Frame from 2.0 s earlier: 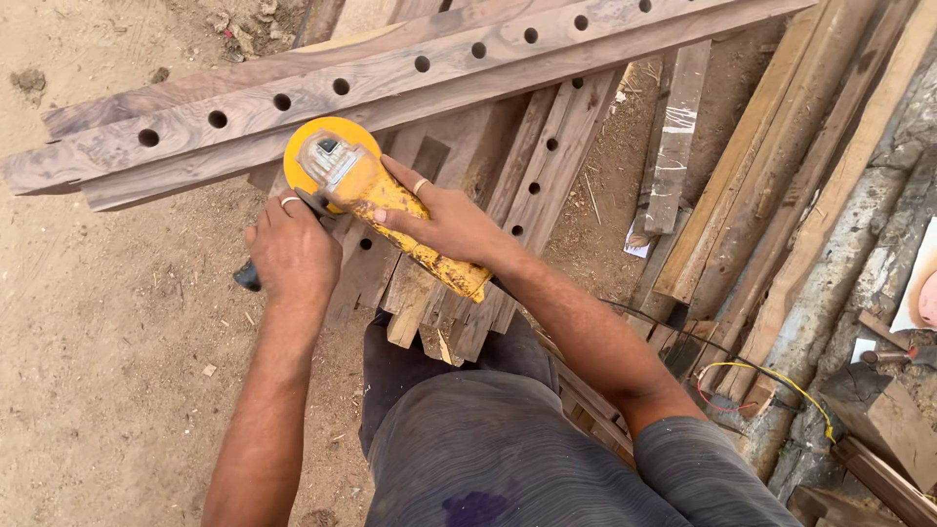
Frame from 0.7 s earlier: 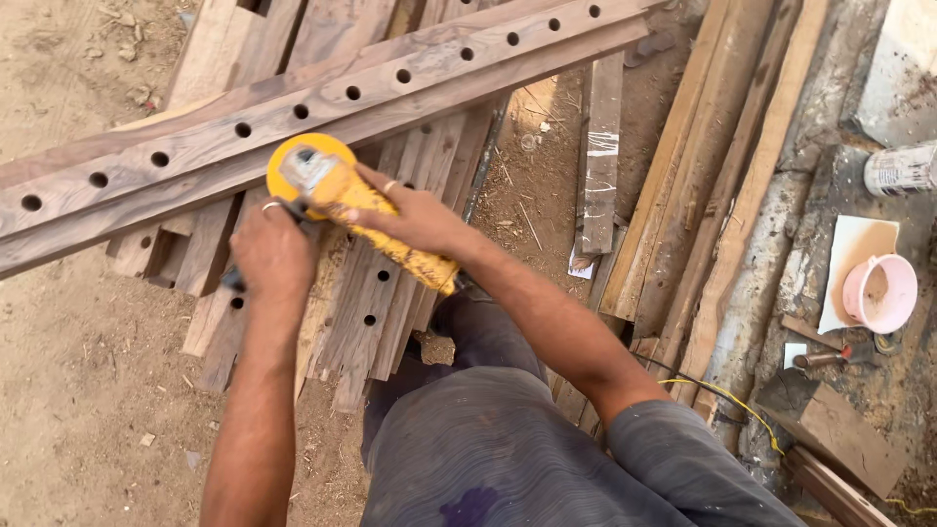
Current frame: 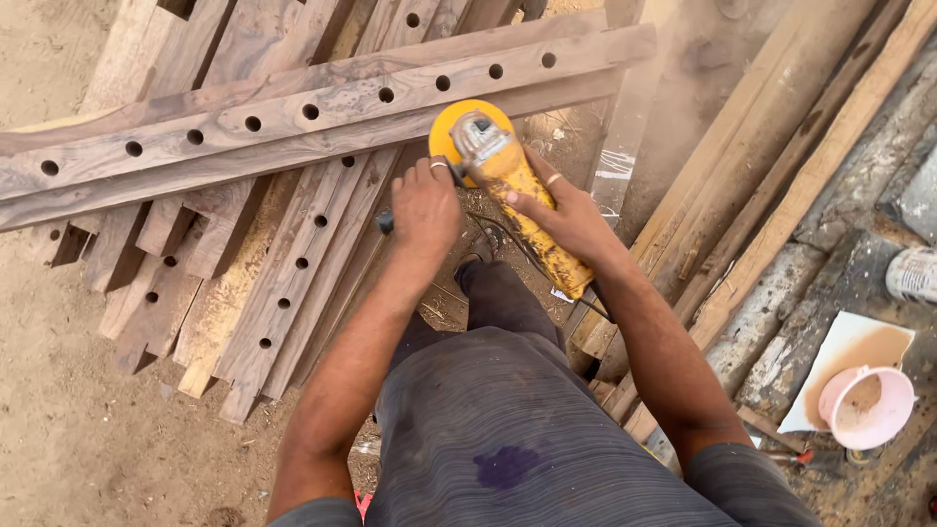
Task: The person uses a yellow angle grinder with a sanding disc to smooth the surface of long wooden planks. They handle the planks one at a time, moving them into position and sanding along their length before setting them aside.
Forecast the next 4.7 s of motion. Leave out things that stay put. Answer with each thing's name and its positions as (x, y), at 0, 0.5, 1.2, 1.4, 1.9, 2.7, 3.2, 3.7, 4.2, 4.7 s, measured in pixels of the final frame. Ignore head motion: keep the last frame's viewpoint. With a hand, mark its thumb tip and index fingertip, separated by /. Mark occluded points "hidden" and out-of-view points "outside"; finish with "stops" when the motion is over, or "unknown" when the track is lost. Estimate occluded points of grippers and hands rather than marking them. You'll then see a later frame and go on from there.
yellow angle grinder: (509, 187) (603, 165) (732, 180) (713, 151) (361, 53) (125, 84) (58, 93) outside outside outside
left hand: (443, 186)/(438, 172) (533, 166)/(529, 148) (670, 150)/(668, 130) (653, 123)/(652, 109) (303, 103)/(279, 86) (133, 200)/(98, 191) (88, 218)/(53, 217) outside outside outside
right hand: (506, 196)/(526, 141) (611, 173)/(628, 129) (718, 205)/(764, 152) (680, 203)/(727, 120) (384, 105)/outside (184, 117)/(106, 21) (123, 120)/(34, 30) outside outside outside

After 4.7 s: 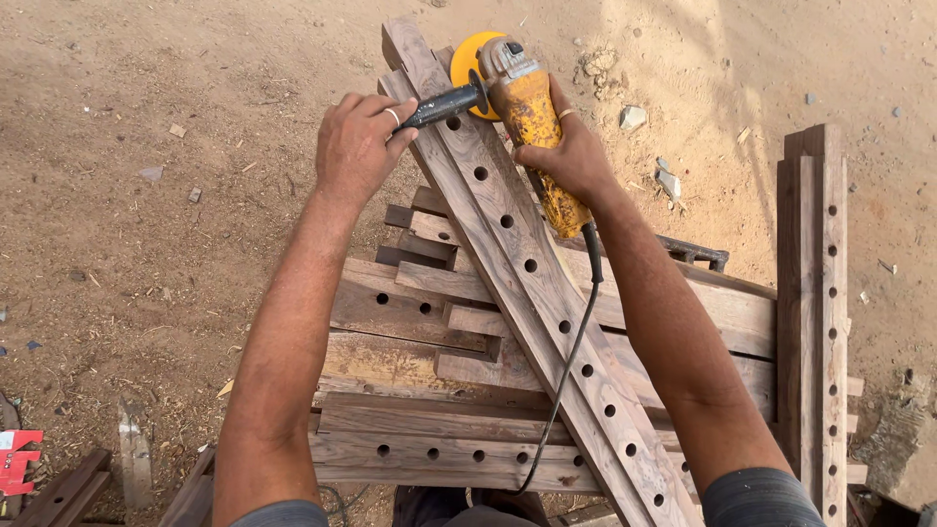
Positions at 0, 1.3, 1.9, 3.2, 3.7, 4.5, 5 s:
yellow angle grinder: (527, 120) (655, 377) (711, 498) outside outside outside outside
long wooden plank with a row of round holes: (537, 284) (537, 284) (537, 284) (537, 284) (543, 324) (573, 410) (611, 461)
left hand: (414, 139)/(409, 108) (553, 373)/(561, 345) (617, 480)/(632, 454) outside outside/(715, 513) outside outside
right hand: (523, 159)/(560, 79) (628, 412)/(684, 349) (676, 525)/(736, 474) outside outside outside unknown

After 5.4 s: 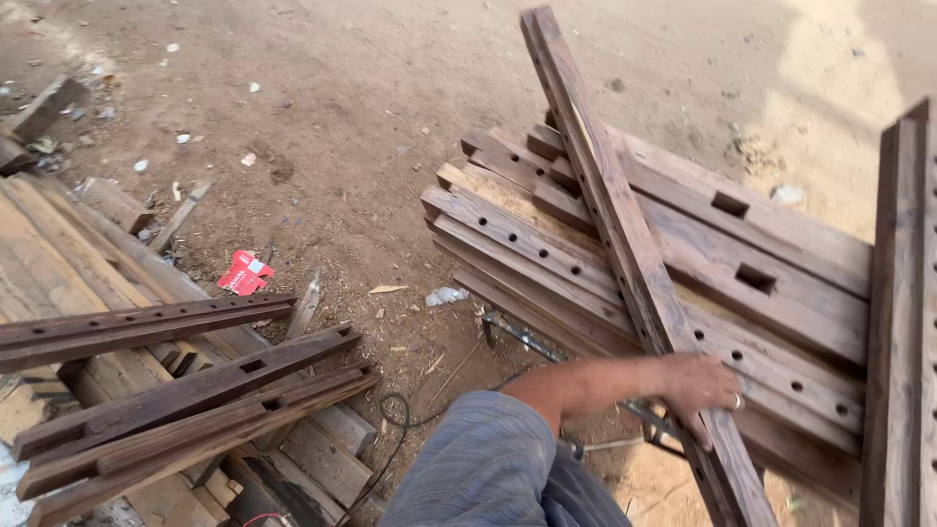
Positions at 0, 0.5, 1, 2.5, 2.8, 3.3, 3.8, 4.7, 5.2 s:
left hand: (705, 459)/(731, 414) (686, 518)/(710, 495) outside outside outside outside outside outside outside

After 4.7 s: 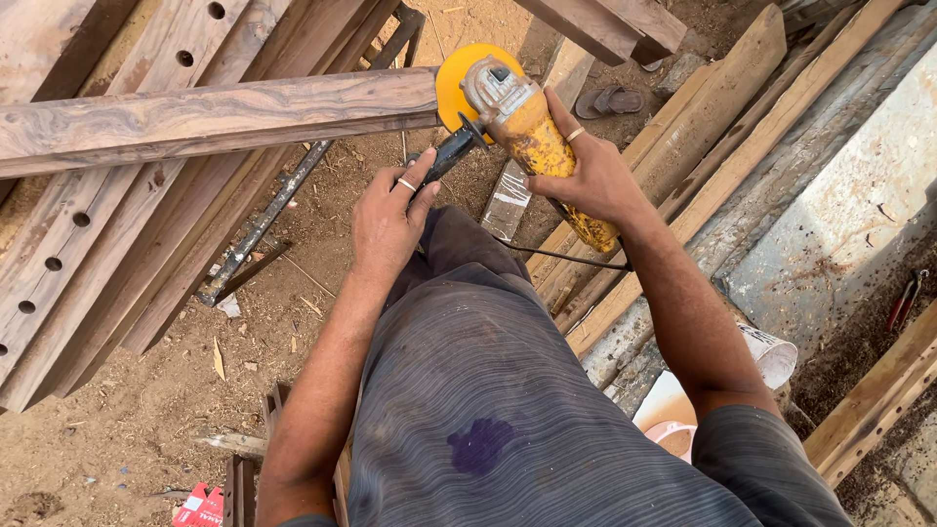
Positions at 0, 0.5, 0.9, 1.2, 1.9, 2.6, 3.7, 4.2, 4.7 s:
yellow angle grinder: (530, 141) (534, 144) (537, 171) (560, 195) (556, 167) (525, 143) (542, 162) (529, 134) (523, 223)
left hand: (437, 189)/(432, 152) (436, 193)/(431, 157) (448, 215)/(444, 181) (471, 230)/(470, 194) (462, 198)/(463, 163) (436, 175)/(434, 136) (451, 185)/(455, 151) (437, 166)/(437, 127) (438, 248)/(431, 212)
right hand: (531, 184)/(555, 84) (528, 188)/(557, 90) (535, 217)/(561, 119) (557, 236)/(591, 146) (548, 209)/(583, 115) (528, 184)/(557, 88) (536, 205)/(579, 115) (529, 175)/(562, 76) (521, 259)/(554, 164)

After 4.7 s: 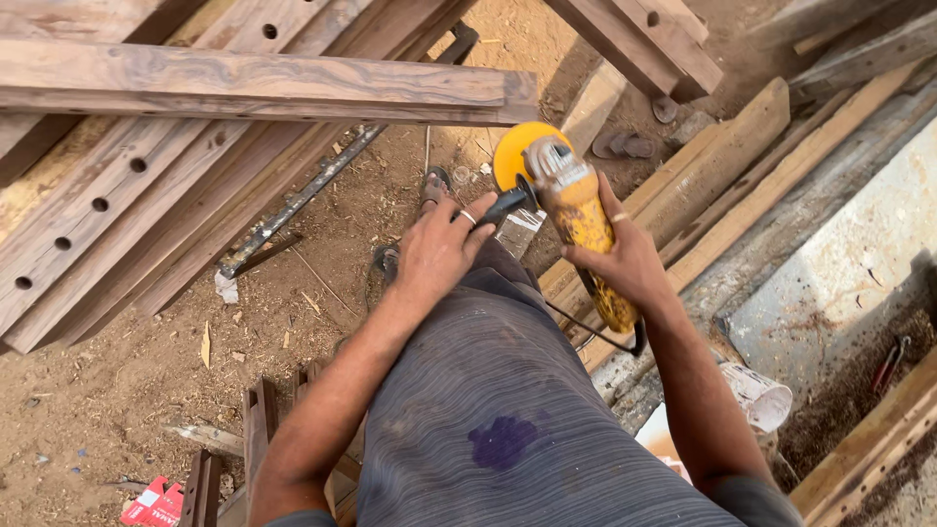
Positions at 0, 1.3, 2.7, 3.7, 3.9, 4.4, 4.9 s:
yellow angle grinder: (575, 217) outside outside outside outside outside outside
left hand: (491, 231)/(491, 196) outside outside outside outside outside outside
right hand: (567, 252)/(607, 168) (27, 456)/outside outside outside outside outside outside

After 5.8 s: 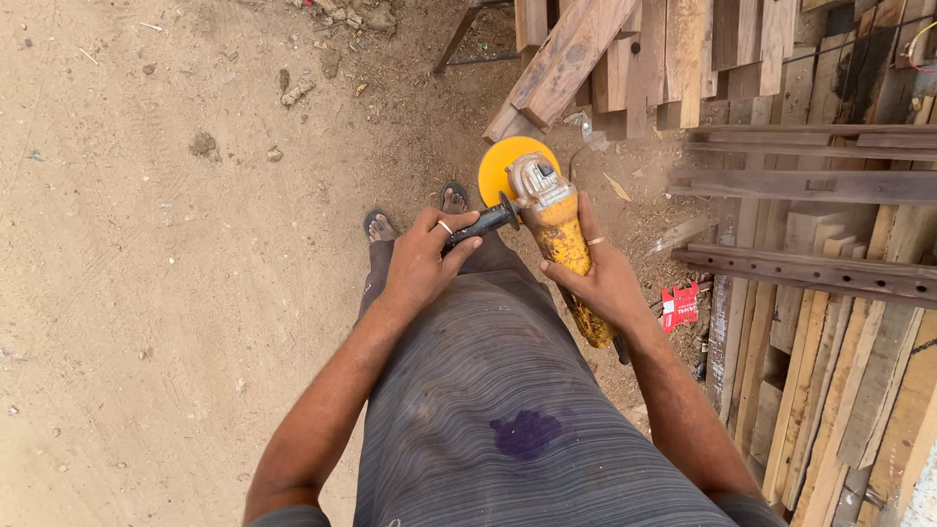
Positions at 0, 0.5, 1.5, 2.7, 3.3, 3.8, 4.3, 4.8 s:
yellow angle grinder: (556, 234) (547, 211) (548, 216) (537, 204) (573, 242) (605, 283) (638, 326) (704, 305)
long wooden plank with a row of round holes: (591, 23) (591, 23) (591, 23) (591, 23) (591, 23) (591, 23) (591, 23) outside
left hand: (476, 241)/(470, 213) (469, 225)/(464, 197) (471, 218)/(469, 188) (457, 206)/(453, 176) (498, 243)/(499, 213) (535, 267)/(542, 241) (501, 150)/(484, 119) (512, 127)/(487, 110)
right hand: (539, 264)/(583, 183) (538, 250)/(579, 171) (537, 253)/(585, 180) (526, 241)/(571, 163) (556, 279)/(608, 216) (579, 315)/(643, 261) (613, 339)/(667, 316) (679, 313)/(722, 303)

